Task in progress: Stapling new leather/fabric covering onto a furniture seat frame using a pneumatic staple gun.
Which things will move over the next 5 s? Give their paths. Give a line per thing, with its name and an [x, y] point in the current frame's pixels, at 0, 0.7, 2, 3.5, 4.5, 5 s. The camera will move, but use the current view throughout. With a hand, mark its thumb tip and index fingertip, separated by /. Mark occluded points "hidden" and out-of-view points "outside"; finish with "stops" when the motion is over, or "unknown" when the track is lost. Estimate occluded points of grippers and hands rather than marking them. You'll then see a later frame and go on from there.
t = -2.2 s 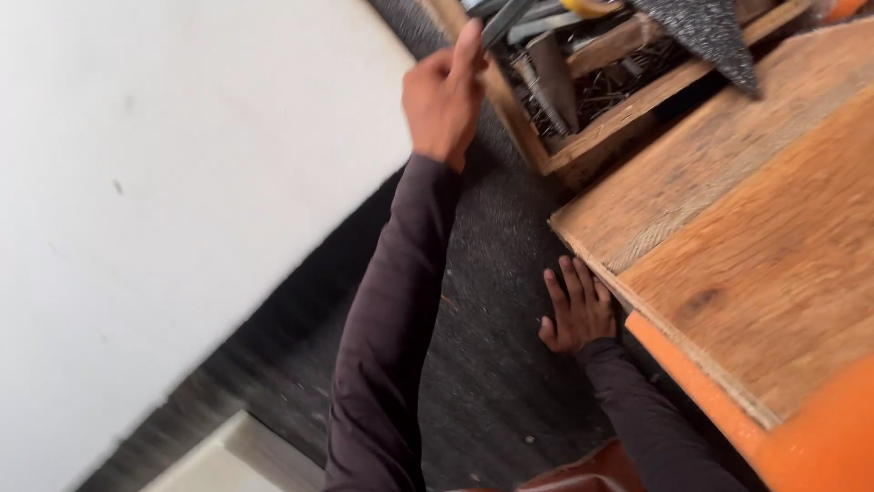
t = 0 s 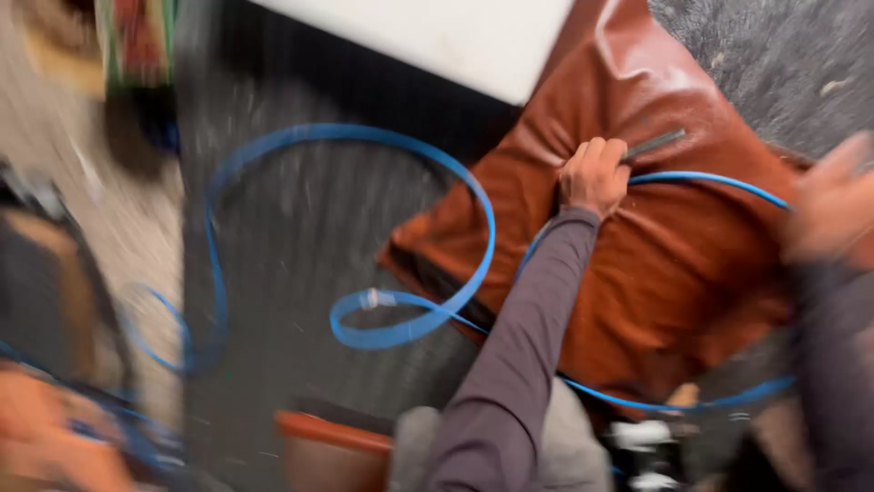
strip of metal staples: [651, 144] outside outside hidden hidden hidden
pneumatic staple gun: [645, 454] [644, 381] outside outside [487, 371] [487, 339]
left hand: [620, 182]/[615, 185] outside outside outside outside outside/[468, 491]
right hand: [753, 255]/[800, 223] [616, 357]/[667, 357] outside outside [509, 364]/[517, 357] [516, 345]/[516, 337]

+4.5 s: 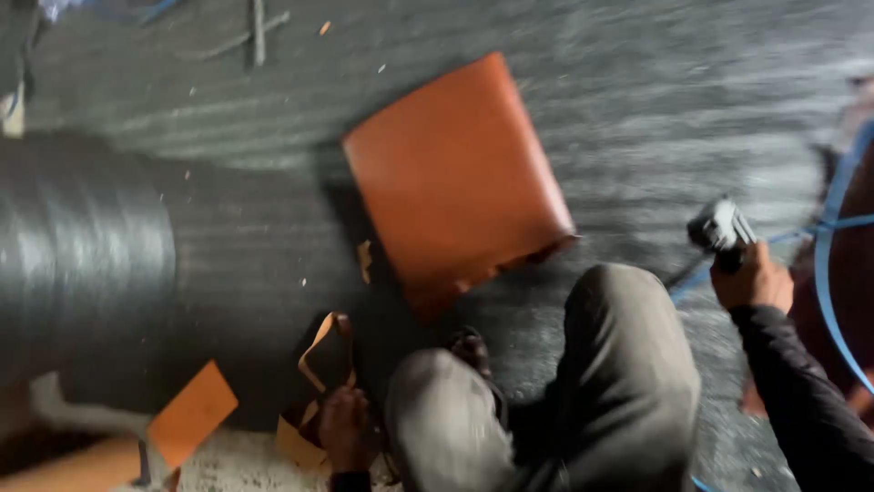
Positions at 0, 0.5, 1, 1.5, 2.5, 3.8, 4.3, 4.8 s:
pneumatic staple gun: [724, 235] [626, 252] [633, 258] [620, 255] stops
brown leather-covered seat panel: [457, 184] [457, 184] [412, 237] [399, 272] [462, 281] [463, 317] [436, 286] [452, 295]
left hand: [359, 403]/[361, 396] [408, 373]/[391, 365] [394, 302]/[394, 293] [410, 317]/[401, 303] [485, 421]/[487, 397] [424, 250]/[455, 253] [419, 268]/[436, 276] [448, 414]/[445, 376]
right hand: [720, 257]/[740, 256] [623, 285]/[639, 278] [617, 286]/[637, 282] [580, 304]/[612, 280] [390, 355]/[392, 319] [484, 271]/[490, 214] [518, 326]/[533, 251] [466, 354]/[563, 277]

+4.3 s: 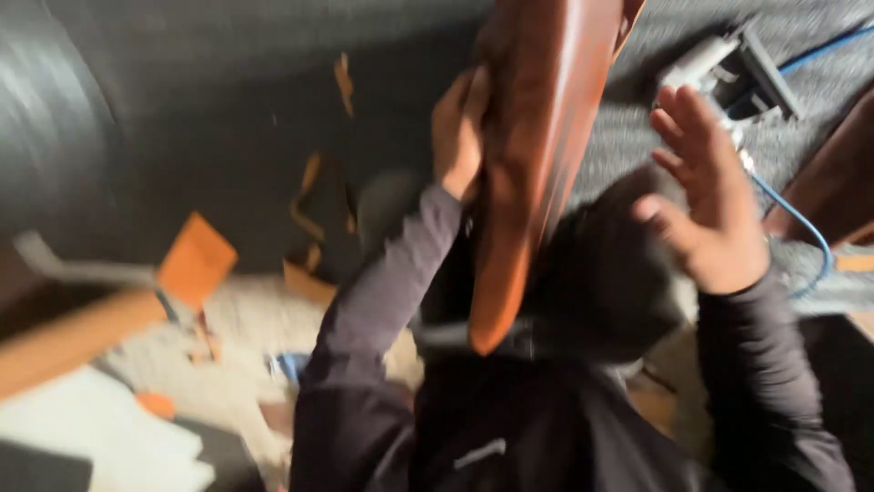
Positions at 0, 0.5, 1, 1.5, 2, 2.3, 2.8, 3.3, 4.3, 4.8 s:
brown leather-covered seat panel: [539, 137] [591, 134] [645, 179] [639, 165] [665, 140] [670, 142] [576, 146] [557, 102] [553, 155] [552, 131]
left hand: [479, 76]/[498, 91] [496, 281]/[492, 232] [563, 280]/[574, 240] [537, 303]/[532, 275] [620, 163]/[610, 111] [705, 35]/outside outside/[572, 11] [509, 23]/[518, 32] outside/[539, 4] outside/[548, 3]
right hand: [633, 209]/[691, 88] [556, 241]/[729, 146] [604, 239]/[751, 177] [628, 235]/[751, 173] [610, 224]/[733, 152] [600, 220]/[730, 160] [568, 216]/[658, 117] [548, 84]/outside [561, 167]/[699, 35] [668, 24]/outside

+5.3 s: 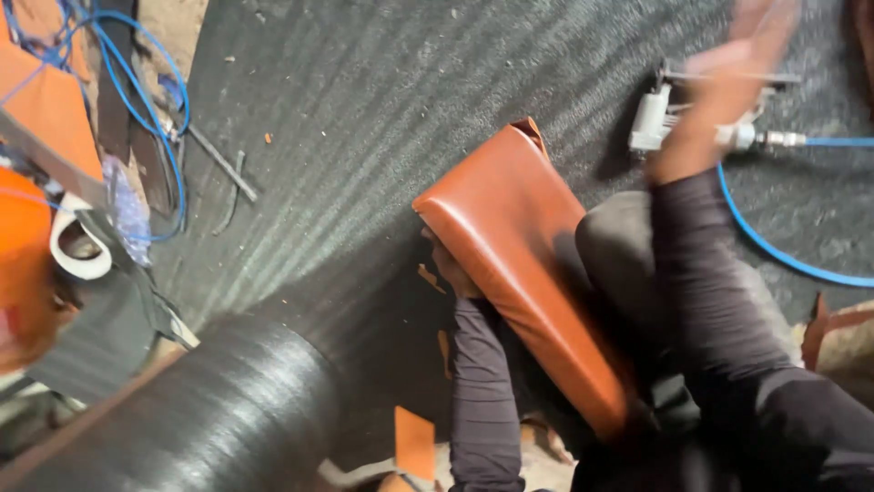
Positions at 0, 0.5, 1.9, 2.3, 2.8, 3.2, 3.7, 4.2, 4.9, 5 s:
pneumatic staple gun: [690, 116] [698, 108] [516, 140] [514, 192] [576, 237] [574, 275] [547, 268] [538, 274] [718, 252] outside
brown leather-covered seat panel: [526, 267] [541, 268] [520, 255] [536, 255] [545, 265] [513, 284] [522, 267] [545, 242] [557, 241] [552, 249]
left hand: [430, 232]/[459, 210] [475, 204]/[480, 196] [481, 181]/[483, 164] [490, 170]/[498, 157] [481, 185]/[519, 181] [508, 259]/[524, 254] [519, 251]/[542, 252] [555, 230]/[577, 237] [558, 226]/[576, 224] [545, 248]/[565, 240]
right hand: [484, 287]/[470, 209] [683, 147]/[720, 131] [486, 203]/[510, 191] [494, 261]/[514, 251] [568, 331]/[589, 305] [566, 351]/[567, 315] [541, 330]/[553, 298] [540, 315]/[557, 304] [736, 313]/[744, 270] outside

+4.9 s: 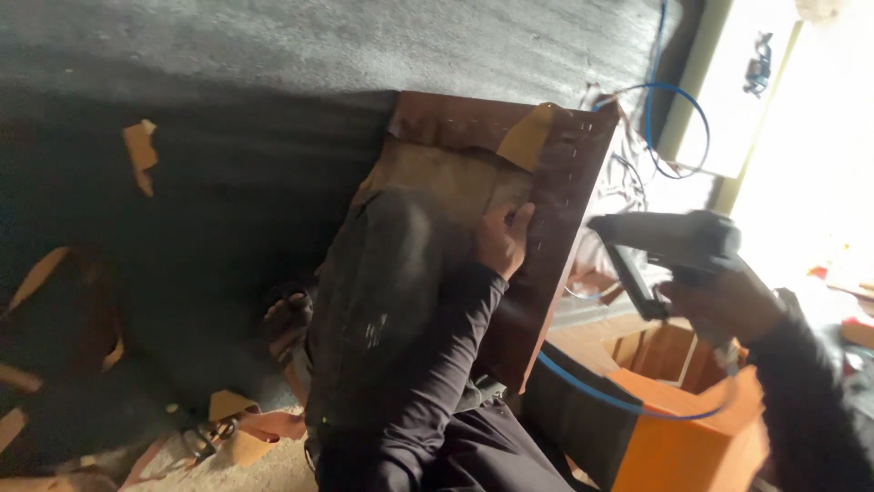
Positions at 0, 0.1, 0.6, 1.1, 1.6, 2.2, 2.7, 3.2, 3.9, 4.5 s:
pneumatic staple gun: [672, 256] [688, 259] [486, 249] [513, 257] stops
brown leather-covered seat panel: [492, 219] [503, 221] [551, 213] [550, 228] [563, 207] [549, 184] [552, 177] [539, 172] [542, 180] [579, 116]
left hand: [528, 206]/[517, 215] [518, 215]/[509, 221] [554, 303]/[544, 240] [570, 296]/[523, 235] [550, 253]/[520, 209] [535, 222]/[508, 209] [550, 205]/[515, 196] [546, 164]/[503, 147] [559, 200]/[520, 173] [577, 112]/[539, 98]
right hand: [665, 289]/[665, 271] [669, 297]/[671, 296] [476, 254]/[478, 249] [537, 312]/[544, 238] [553, 312]/[578, 217] [526, 277]/[541, 220] [524, 273]/[540, 224] [516, 273]/[535, 224] [531, 273]/[538, 234] [549, 236]/[592, 162]

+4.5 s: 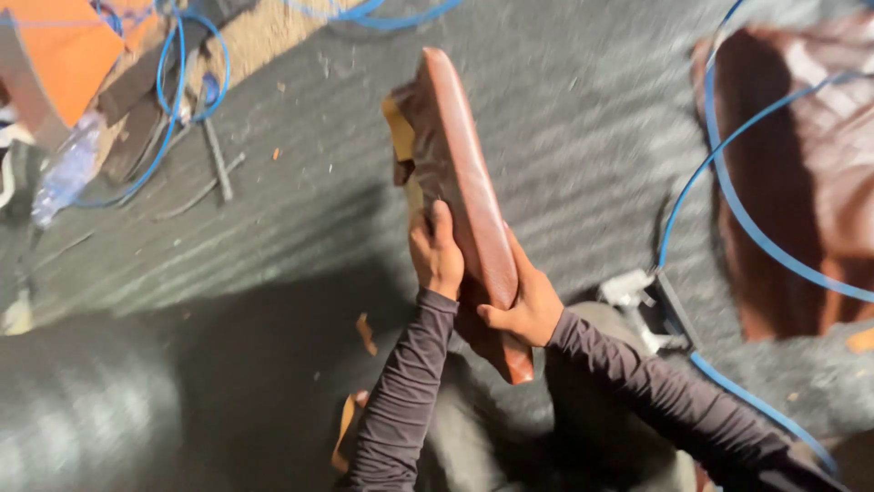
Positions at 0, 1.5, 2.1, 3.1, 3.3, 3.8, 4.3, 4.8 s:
brown leather-covered seat panel: [457, 205] [478, 232] [474, 227] [459, 226] [455, 229] [486, 217] [511, 215] [531, 227]
left hand: [447, 207]/[444, 206] [443, 219]/[458, 236] [462, 215]/[447, 224] [438, 228]/[448, 231] [432, 228]/[446, 226] [470, 217]/[479, 221] [519, 217]/[511, 217] [518, 216]/[506, 202]
right hand: [483, 310]/[508, 222] [479, 303]/[505, 220] [476, 296]/[508, 216] [443, 401]/[438, 318] [482, 346]/[482, 313] [477, 291]/[479, 246] [529, 289]/[522, 249] [557, 253]/[579, 202]

